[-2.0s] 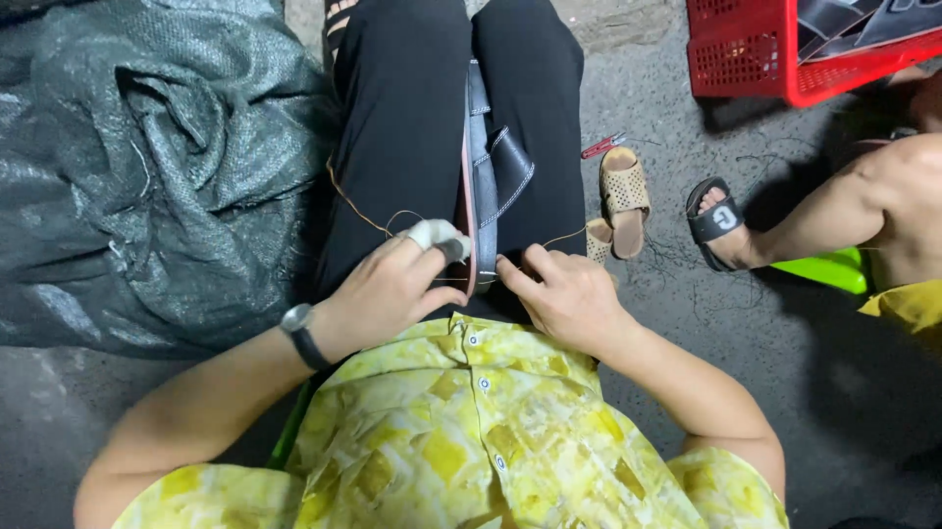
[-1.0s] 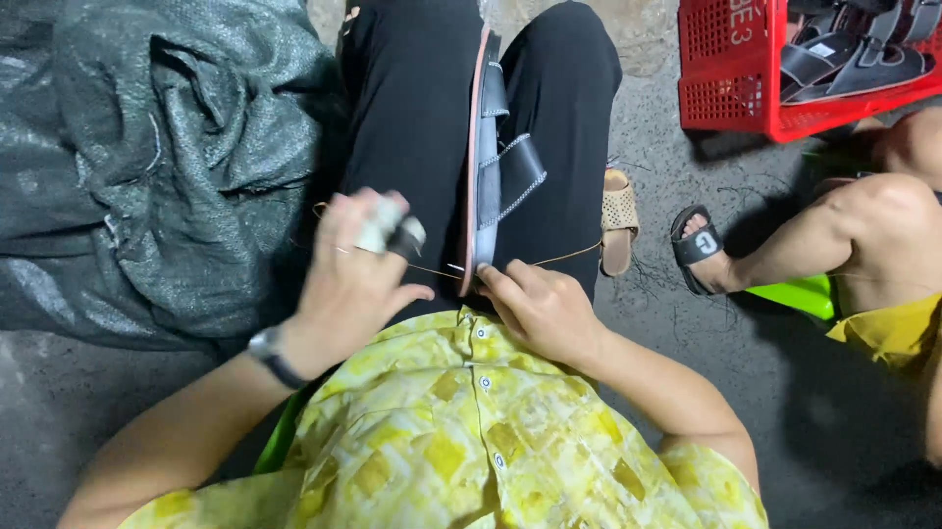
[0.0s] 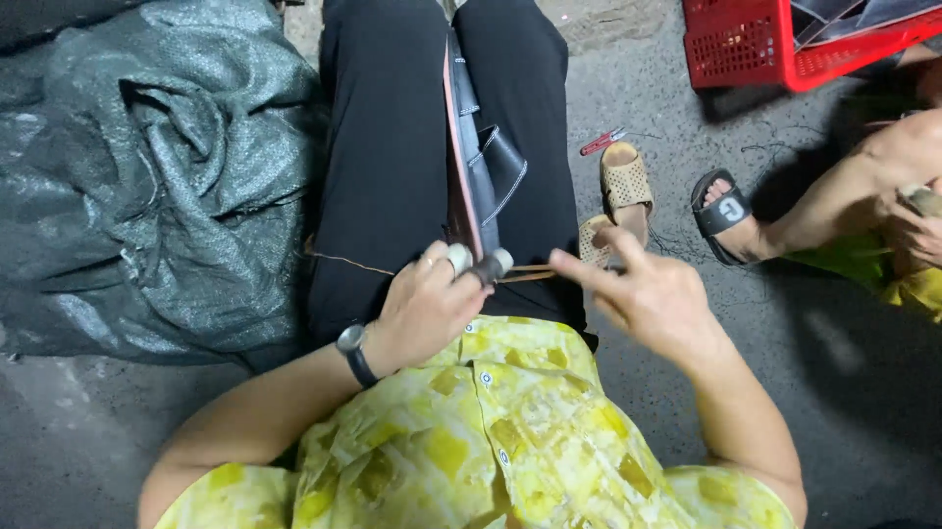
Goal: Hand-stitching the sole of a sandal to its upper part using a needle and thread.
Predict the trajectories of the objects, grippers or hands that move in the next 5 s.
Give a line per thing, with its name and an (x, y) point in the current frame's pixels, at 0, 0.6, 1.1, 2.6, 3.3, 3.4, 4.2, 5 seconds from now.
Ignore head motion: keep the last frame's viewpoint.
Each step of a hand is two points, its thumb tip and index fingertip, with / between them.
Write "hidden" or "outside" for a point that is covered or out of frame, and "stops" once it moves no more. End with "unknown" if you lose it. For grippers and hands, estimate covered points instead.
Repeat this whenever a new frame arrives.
black sandal with reddish-brown sole: (471, 162) (454, 169) (463, 175) (471, 169) (462, 180) (453, 174) (453, 155) (457, 166)
stitching awl needle: (537, 267) (520, 297) (505, 322) (456, 286) (487, 316) (540, 289) (496, 315) hidden
tan stitching thread: (523, 276) (560, 255) (477, 302) (337, 285) (355, 286) (498, 289) (449, 291) (354, 248)
left hand: (495, 282)/(472, 286) (446, 337)/(441, 338) (434, 275)/(429, 290) (446, 297)/(439, 250) (456, 331)/(442, 339) (437, 329)/(426, 333) (417, 183)/(446, 192) (459, 302)/(444, 256)
right hand: (576, 294)/(539, 265) (828, 187)/(825, 195) (494, 297)/(488, 271) (480, 304)/(473, 283) (525, 322)/(507, 307) (598, 309)/(582, 294) (483, 298)/(469, 266) (487, 292)/(474, 272)

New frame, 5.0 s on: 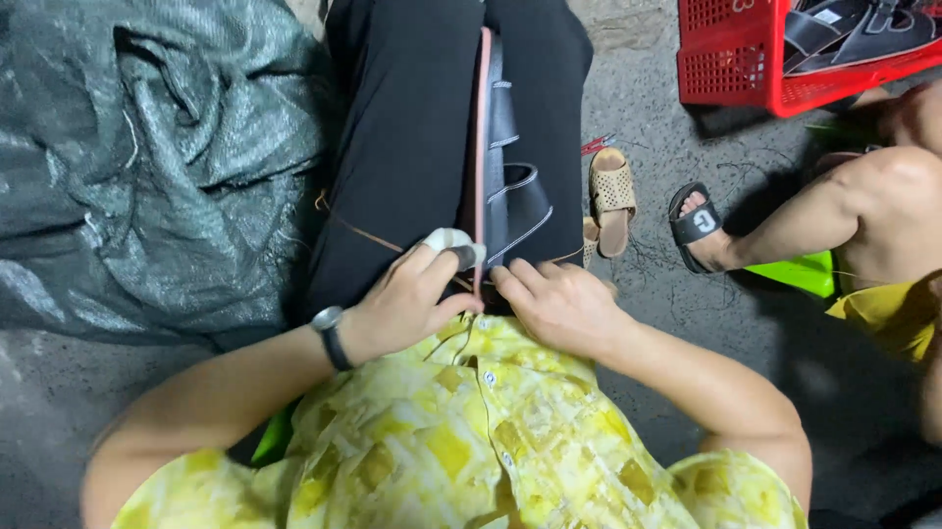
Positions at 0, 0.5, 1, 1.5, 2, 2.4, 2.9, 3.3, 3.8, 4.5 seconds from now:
black sandal with reddish-brown sole: (492, 165) (488, 173) (495, 168) (494, 173) (495, 144) (494, 158) stops
stitching awl needle: hidden hidden (531, 300) (757, 192) (512, 264) (501, 269) (482, 264) (481, 260) (505, 270) hidden
tan stitching thread: (380, 241) (327, 292) (367, 269) (550, 260) (464, 202) (460, 254) (342, 228) (353, 252) (461, 267) (348, 246)
left hand: (484, 301)/(471, 255) (471, 291)/(471, 278) (493, 308)/(482, 311) (462, 309)/(441, 269) (433, 100)/(438, 170) (480, 259)/(454, 215) (458, 289)/(450, 280) (476, 289)/(471, 247) (427, 273)/(459, 211) (465, 306)/(467, 293)
right hand: (512, 292)/(499, 272) (510, 299)/(503, 282) (556, 315)/(532, 303) (773, 217)/(820, 181) (523, 272)/(518, 282) (526, 277)/(513, 264) (512, 280)/(511, 270) (518, 275)/(504, 255) (538, 276)/(521, 256) (511, 281)/(508, 264)

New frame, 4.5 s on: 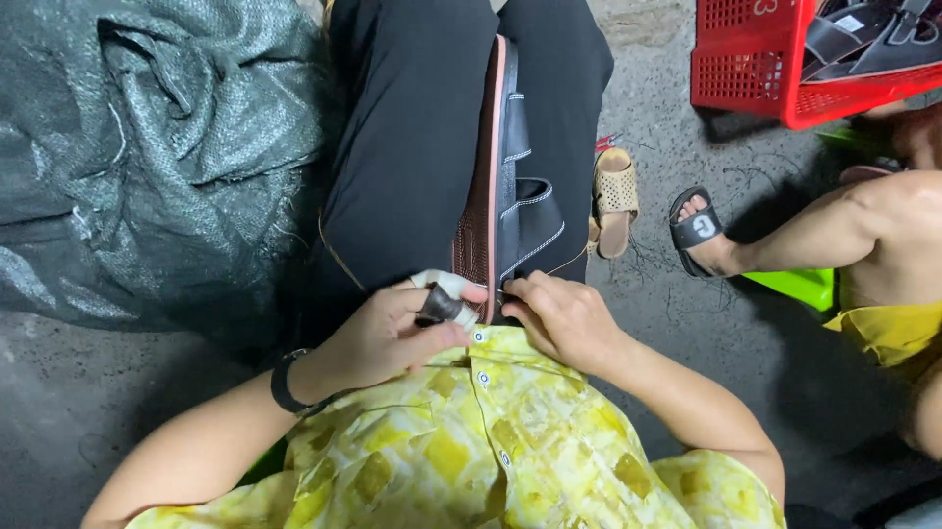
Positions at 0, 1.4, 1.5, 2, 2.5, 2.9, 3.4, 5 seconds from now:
stitching awl needle: hidden hidden (540, 301) (514, 290) (473, 277) (468, 280) (461, 283) hidden
tan stitching thread: (346, 269) (530, 285) (512, 306) (438, 209) (383, 209) (338, 257) (455, 308) (549, 285)
left hand: (464, 335)/(467, 320) (456, 317)/(428, 312) (466, 299)/(436, 326) (398, 88)/(404, 98) (501, 298)/(488, 226) (461, 311)/(481, 300) (448, 332)/(429, 320) (465, 329)/(431, 289)
right hand: (511, 306)/(509, 288) (637, 290)/(615, 243) (546, 322)/(539, 276) (530, 303)/(524, 280) (510, 294)/(500, 278) (511, 311)/(509, 288) (489, 304)/(487, 277) (801, 293)/(800, 266)

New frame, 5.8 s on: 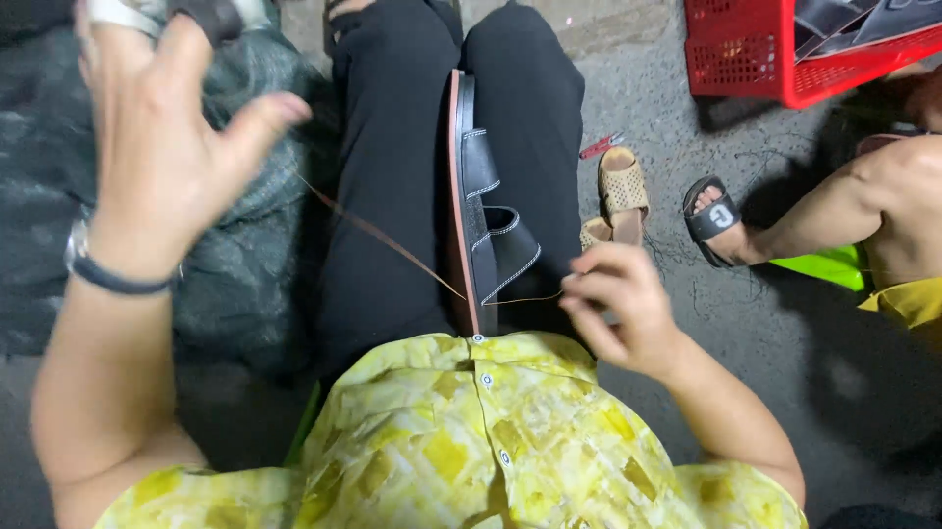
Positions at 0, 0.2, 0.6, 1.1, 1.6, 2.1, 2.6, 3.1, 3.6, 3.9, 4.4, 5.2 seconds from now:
black sandal with reddish-brown sole: (473, 203) (473, 203) (473, 203) (473, 203) (473, 203) (470, 213) (472, 195) (483, 194) (491, 185) (489, 183) (489, 190) (471, 198)
stitching awl needle: (571, 282) (623, 327) (615, 307) (607, 286) (600, 268) (590, 254) (489, 290) (468, 282) (471, 281) (473, 281) (473, 280) (546, 328)
tan stitching thread: (419, 264) (517, 326) (464, 327) (400, 329) (525, 362) (436, 293) (361, 242) (358, 249) (357, 247) (351, 250) (337, 279) (510, 318)
left hand: (335, 127)/(270, 51) (495, 405)/(534, 274) (522, 396)/(543, 325) (531, 406)/(557, 363) (503, 359)/(515, 268) (451, 227)/(443, 205) (476, 313)/(453, 233) (491, 298)/(476, 231) (495, 310)/(470, 226) (489, 311)/(466, 229) (465, 292)/(462, 265) (494, 324)/(475, 322)
right hand: (567, 302)/(570, 284) (571, 345)/(584, 278) (531, 362)/(535, 345) (557, 382)/(577, 336) (558, 252)/(576, 209) (561, 260)/(569, 213) (536, 302)/(497, 285) (504, 292)/(501, 279) (519, 297)/(492, 276) (510, 293)/(494, 276) (505, 303)/(496, 278) (518, 330)/(511, 324)

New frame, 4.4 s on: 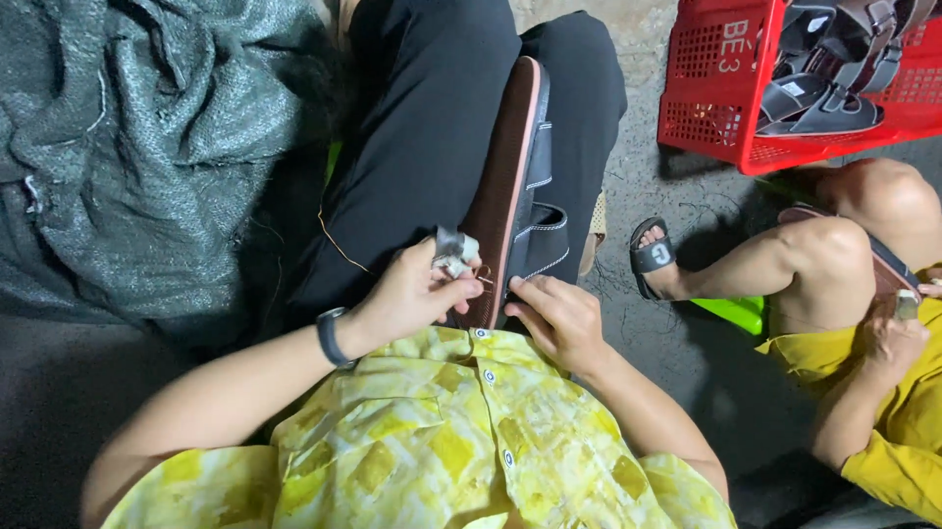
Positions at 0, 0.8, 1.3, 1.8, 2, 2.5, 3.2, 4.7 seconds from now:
stitching awl needle: (486, 281) (558, 339) (589, 342) (544, 333) (521, 300) (505, 285) hidden (548, 315)
tan stitching thread: (346, 256) (527, 325) (529, 317) (522, 311) (501, 216) (476, 271) (375, 213) (517, 294)
left hand: (481, 292)/(481, 264) (514, 328)/(495, 324) (519, 338)/(502, 269) (473, 259)/(462, 281) (494, 98)/(507, 138) (491, 296)/(496, 222) (490, 310)/(463, 288) (478, 264)/(497, 277)
right hand: (512, 308)/(512, 282) (532, 337)/(526, 330) (614, 344)/(608, 343) (545, 344)/(536, 319) (541, 311)/(526, 308) (551, 303)/(518, 278) (520, 302)/(510, 276) (543, 326)/(556, 275)

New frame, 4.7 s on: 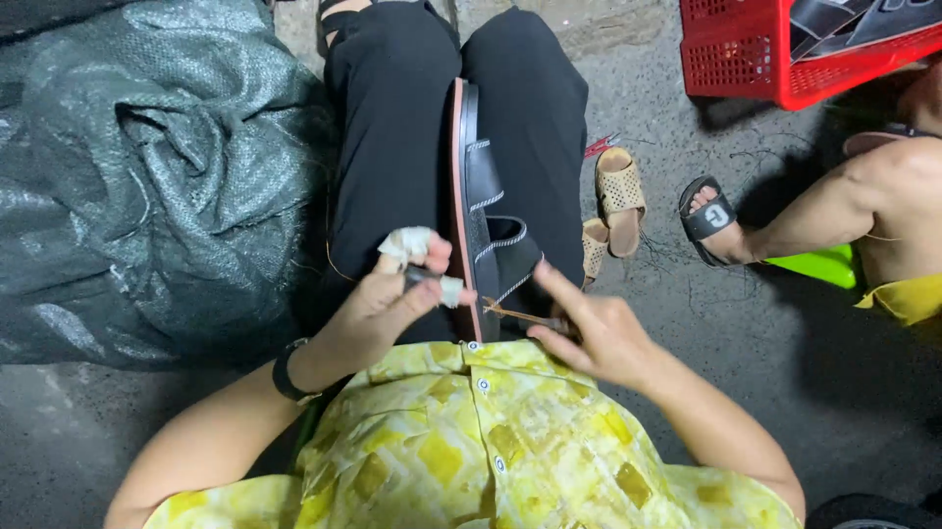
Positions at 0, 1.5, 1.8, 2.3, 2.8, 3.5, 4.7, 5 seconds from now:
black sandal with reddish-brown sole: (474, 212) (486, 200) (485, 184) (478, 197) (477, 199) (476, 193) (486, 201) (479, 197)
stitching awl needle: (539, 320) (482, 273) (561, 281) (531, 286) (522, 282) (509, 276) (482, 266) (477, 263)
tan stitching thread: (495, 307) (339, 270) (529, 277) (506, 295) (550, 278) (461, 192) (350, 233) (325, 268)
left hand: (436, 290)/(468, 295) (469, 280)/(465, 267) (507, 286)/(483, 286) (490, 309)/(489, 303) (487, 331)/(466, 301) (417, 58)/(458, 111) (477, 289)/(460, 255) (466, 297)/(466, 264)
right hand: (539, 331)/(537, 279) (513, 295)/(503, 268) (579, 308)/(539, 275) (556, 296)/(554, 292) (776, 231)/(776, 221) (543, 289)/(521, 285) (519, 280)/(509, 262) (514, 286)/(501, 264)

